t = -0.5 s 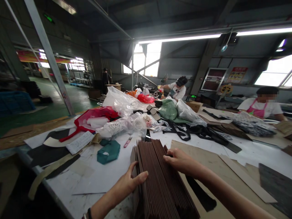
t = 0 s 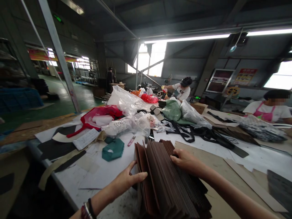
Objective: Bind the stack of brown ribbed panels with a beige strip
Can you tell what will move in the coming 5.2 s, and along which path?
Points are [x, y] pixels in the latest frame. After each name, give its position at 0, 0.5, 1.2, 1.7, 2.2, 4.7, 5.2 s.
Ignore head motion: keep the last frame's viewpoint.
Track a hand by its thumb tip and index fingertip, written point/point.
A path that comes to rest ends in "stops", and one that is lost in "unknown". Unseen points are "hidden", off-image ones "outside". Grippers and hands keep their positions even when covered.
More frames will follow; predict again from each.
stack of brown ribbed panels: [169, 179] [171, 182] [173, 181] [162, 171] [154, 166] hidden [158, 172]
black fabric strap: [199, 184] [205, 182] [206, 177] hidden hidden hidden [167, 161]
left hand: [146, 172]/[141, 161] [144, 170]/[141, 161] [147, 173]/[149, 175] [155, 172]/[152, 168] [153, 179]/[151, 177] unknown
right hand: [172, 157]/[175, 162] [177, 152]/[182, 159] [183, 152]/[186, 159] [157, 152]/[160, 149] [149, 163]/[143, 159] unknown

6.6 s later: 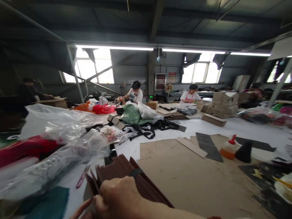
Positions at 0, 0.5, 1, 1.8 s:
stack of brown ribbed panels: [125, 182] [124, 179] [123, 175] [99, 187]
black fabric strap: [136, 173] [133, 168] [131, 164] [109, 180]

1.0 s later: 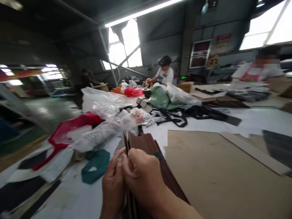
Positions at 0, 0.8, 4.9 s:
stack of brown ribbed panels: [148, 167] [128, 166] [126, 161]
black fabric strap: [158, 156] [134, 166] [141, 160]
right hand: [127, 157]/[128, 165] [105, 180]/[107, 183] [94, 200]/[101, 190]

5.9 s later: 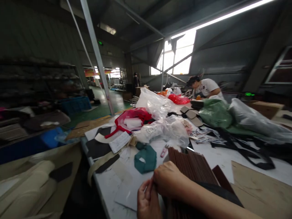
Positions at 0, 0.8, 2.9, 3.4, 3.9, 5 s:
stack of brown ribbed panels: [198, 182] [189, 181] stops
black fabric strap: [218, 192] [155, 182] hidden hidden [153, 182] [217, 190]
beige fabric strip: [101, 161] [101, 161] [101, 161] [109, 157] [121, 126] [135, 180]
teal fabric strip: [146, 158] [147, 161] [149, 164] stops
left hand: [152, 184]/[148, 183] [145, 187]/[153, 182] [115, 195]/[117, 180] [89, 172]/[89, 176] [104, 123]/[112, 105] [161, 194]/[165, 196]

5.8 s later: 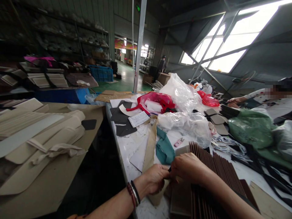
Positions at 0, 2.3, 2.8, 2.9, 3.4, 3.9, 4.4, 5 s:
black fabric strap: [242, 198] [175, 183] [171, 179] [169, 174] [172, 174] stops
beige fabric strip: [150, 152] [157, 153] [155, 152] [154, 151] [153, 152] [153, 152] [153, 149] [154, 149]
left hand: [179, 173]/[176, 181] [173, 198]/[177, 201] [169, 175]/[169, 185] [169, 166]/[168, 179] [171, 177]/[177, 176] [173, 173]/[176, 174] [171, 168]/[172, 180] [177, 175]/[177, 176]
right hand: [173, 171]/[176, 174] [181, 179]/[173, 173] unknown

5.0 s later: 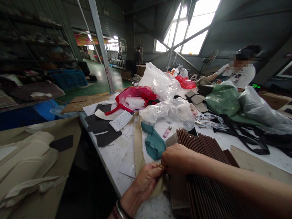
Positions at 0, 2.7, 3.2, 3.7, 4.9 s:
black fabric strap: [164, 170] [165, 176] [167, 174] [166, 176] [164, 173]
beige fabric strip: [139, 152] [139, 158] [139, 157] [138, 156] [132, 155]
left hand: [168, 170]/[169, 170] [158, 193]/[164, 200] [161, 185]/[167, 188] [159, 181]/[162, 193] [164, 171]/[167, 175]
right hand: [168, 169]/[168, 170] [171, 166]/[167, 163] [173, 175]/[166, 174] [172, 166]/[168, 170] [171, 171]/[168, 171]

